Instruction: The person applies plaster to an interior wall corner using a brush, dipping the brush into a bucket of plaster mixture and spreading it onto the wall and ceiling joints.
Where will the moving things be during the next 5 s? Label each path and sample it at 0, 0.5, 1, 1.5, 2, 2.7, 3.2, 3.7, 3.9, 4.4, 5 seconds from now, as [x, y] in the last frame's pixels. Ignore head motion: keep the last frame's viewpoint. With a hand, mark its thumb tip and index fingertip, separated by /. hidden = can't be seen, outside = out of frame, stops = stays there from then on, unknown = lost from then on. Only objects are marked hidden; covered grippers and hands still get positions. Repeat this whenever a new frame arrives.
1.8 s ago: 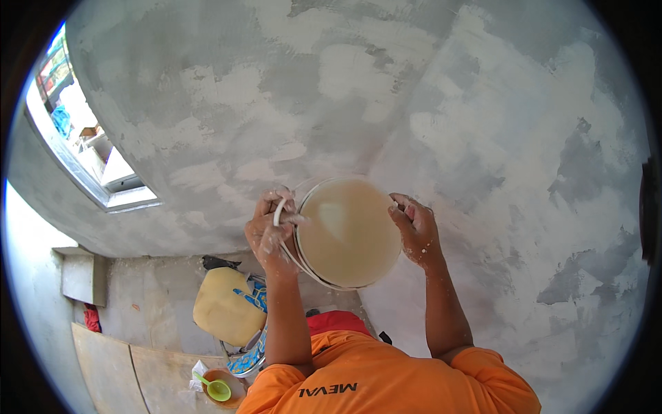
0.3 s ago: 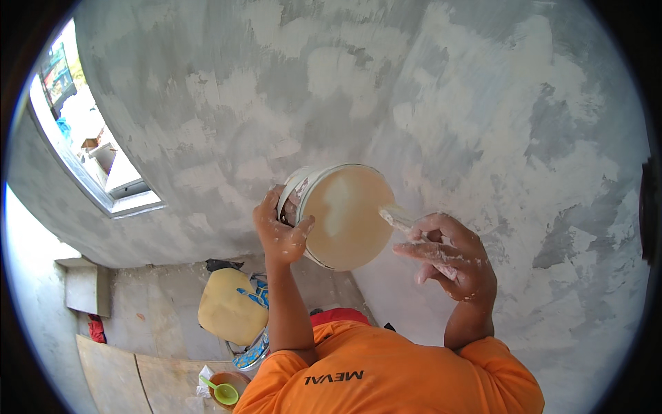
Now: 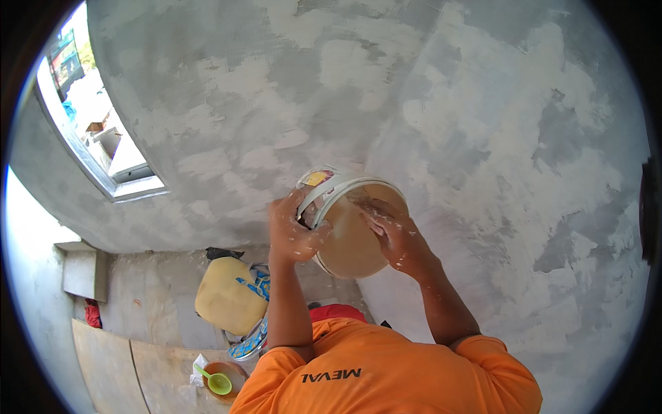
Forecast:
white plastic bucket: [352, 223] [360, 226] [377, 204] [378, 153] [344, 144] [333, 145] [291, 146] [287, 151] [280, 162] [256, 181] [258, 179]
plaster-covered paintbrush: [367, 210] [358, 230] [416, 200] [460, 51] [429, 72] [402, 92] [432, 39] [426, 56] [423, 63] hidden hidden
left hand: [322, 226]/[316, 202] [328, 228]/[318, 206] [344, 210]/[332, 192] [342, 165]/[329, 141] [309, 163]/[298, 142] [300, 159]/[284, 138] [261, 163]/[248, 150] [254, 167]/[241, 153] [246, 179]/[231, 168] [227, 203]/[211, 188] [232, 202]/[215, 187]
right hand: [373, 226]/[361, 203] [366, 241]/[362, 221] [450, 205]/[444, 208] [465, 72]/[465, 60] [413, 87]/[412, 82] [391, 110]/[389, 106] [413, 58]/[409, 50] [387, 107]/[388, 102] [415, 75]/[417, 66] [404, 101]/[408, 100] [382, 106]/[383, 99]

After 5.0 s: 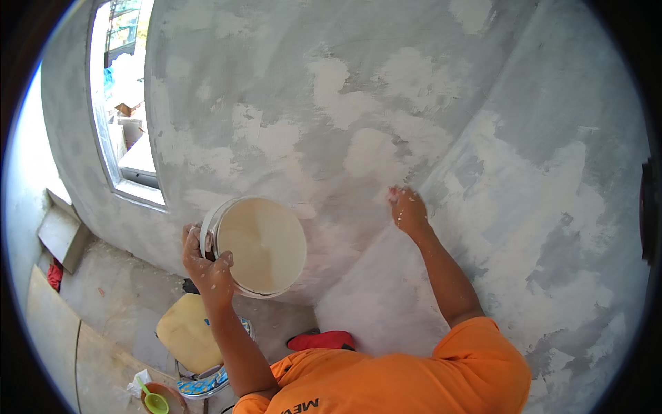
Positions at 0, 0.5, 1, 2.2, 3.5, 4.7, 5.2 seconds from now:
white plastic bucket: [258, 247] [267, 257] [276, 264] [298, 272] [323, 274] [345, 286] [375, 287]
plaster-covered paintbrush: hidden [486, 143] [492, 131] [443, 183] [366, 290] [420, 243] [403, 311]
left hand: [227, 261]/[214, 240] [238, 265]/[228, 246] [243, 271]/[233, 251] [260, 281]/[255, 258] [287, 282]/[274, 261] [311, 285]/[307, 267] [341, 283]/[337, 264]
right hand: [394, 202]/[397, 194] [475, 156]/[476, 148] [483, 140]/[490, 135] [439, 188]/[444, 182] [388, 313]/[377, 302] [461, 229]/[447, 230] [411, 319]/[405, 312]

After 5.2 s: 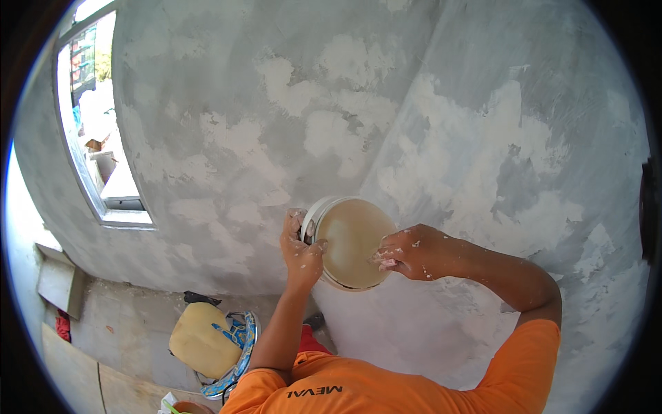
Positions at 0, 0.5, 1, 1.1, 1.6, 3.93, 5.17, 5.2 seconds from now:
white plastic bucket: [352, 242] [366, 246] [341, 235] [331, 234] [312, 229] [330, 298] outside outside
plaster-covered paintbrush: [381, 257] [438, 131] [416, 147] [397, 148] [396, 151] [522, 159] outside outside
left hand: [321, 245]/[314, 228] [333, 244]/[323, 235] [310, 239]/[300, 226] [300, 239]/[291, 226] [281, 235]/[271, 220] [299, 296]/[290, 277] outside outside
right hand: [388, 261]/[383, 258] [465, 121]/[460, 119] [405, 169]/[403, 162] [403, 152]/[402, 147] [397, 150]/[399, 148] [512, 184]/[514, 173] outside outside

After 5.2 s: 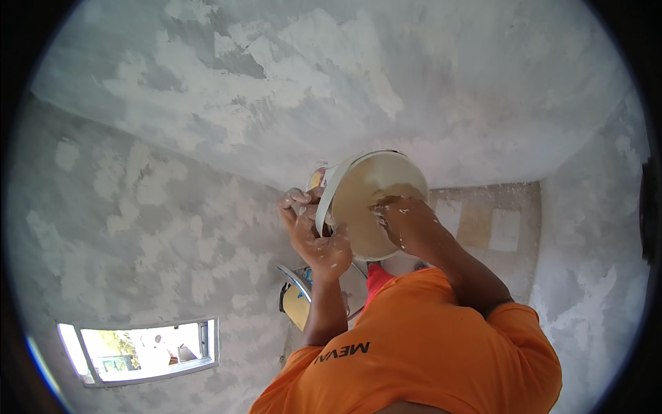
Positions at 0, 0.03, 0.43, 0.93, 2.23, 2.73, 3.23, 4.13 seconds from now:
white plastic bucket: [372, 202] [373, 201] [362, 214] [356, 213] [141, 175] [139, 153] [126, 161] [120, 193]
plaster-covered paintbrush: [379, 214] [377, 215] [373, 213] [405, 178] [113, 165] [106, 129] [114, 131] [105, 115]
left hand: [340, 223]/[333, 197] [341, 224]/[334, 198] [333, 235]/[315, 206] [330, 227]/[315, 207] [128, 192]/[114, 181] [130, 169]/[118, 164] [114, 182]/[101, 175] [114, 212]/[107, 215]
right hand: [385, 221]/[377, 209] [382, 222]/[374, 211] [392, 210]/[388, 202] [437, 166]/[431, 173] [117, 161]/[111, 163] [100, 120]/[100, 118] [113, 129]/[113, 126] [106, 115]/[107, 109]

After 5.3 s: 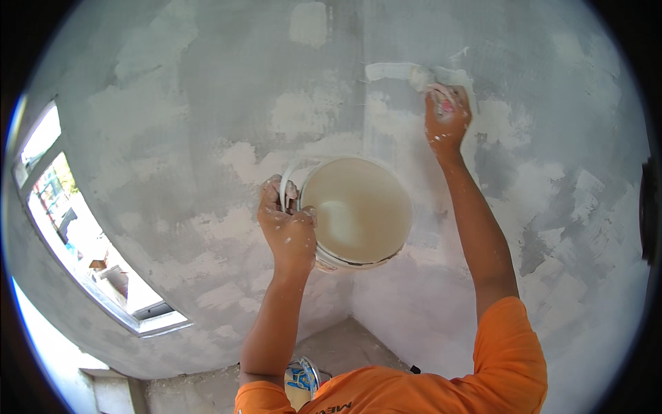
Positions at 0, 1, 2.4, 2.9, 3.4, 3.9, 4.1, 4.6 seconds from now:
white plastic bucket: [354, 212] [378, 205] [327, 232] [332, 233] [339, 234] [344, 249] stops
plaster-covered paintbrush: [430, 87] [493, 102] [371, 66] [380, 79] [371, 113] [374, 151] [375, 86] [386, 82]
left hand: [305, 214]/[297, 184] [331, 205]/[318, 184] [287, 241]/[273, 224] [290, 244]/[276, 222] [296, 245]/[286, 224] [299, 262]/[281, 233] [304, 261]/[288, 231] [299, 260]/[285, 232]
right hand: [431, 94]/[434, 86] [495, 104]/[496, 100] [371, 76]/[373, 69] [381, 90]/[378, 84] [380, 119]/[379, 118] [386, 155]/[382, 151] [385, 102]/[379, 98] [369, 142]/[365, 137]

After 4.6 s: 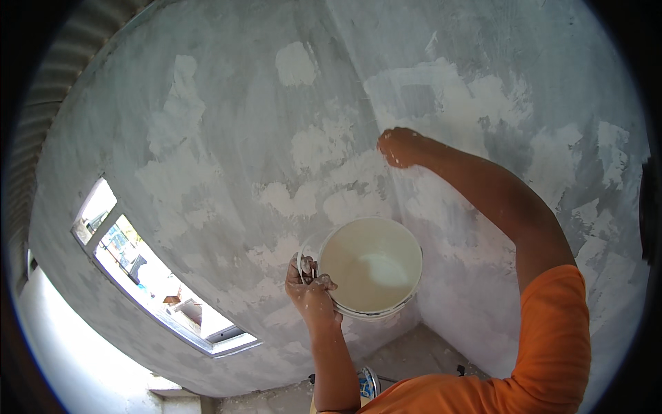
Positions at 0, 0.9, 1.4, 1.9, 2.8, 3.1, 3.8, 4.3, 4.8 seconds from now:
white plastic bucket: [368, 268] [354, 264] [357, 252] [347, 245] [349, 247] [363, 241] [369, 245] [384, 248] [371, 260]
plaster-covered paintbrush: [381, 98] [393, 85] [398, 108] [400, 100] [406, 84] [437, 163] [430, 152] [451, 138] [403, 83]
left hand: [326, 282]/[310, 261] [321, 275]/[304, 262] [322, 266]/[304, 255] [320, 260]/[302, 247] [325, 261]/[307, 248] [340, 254]/[320, 242] [349, 253]/[328, 243] [359, 265]/[340, 256] [340, 282]/[305, 261]
right hand: [388, 157]/[384, 153] [398, 103]/[394, 95] [406, 122]/[405, 120] [402, 159]/[400, 156] [413, 102]/[406, 93] [437, 185]/[435, 177] [435, 154]/[432, 145] [456, 173]/[449, 162] [423, 99]/[416, 93]

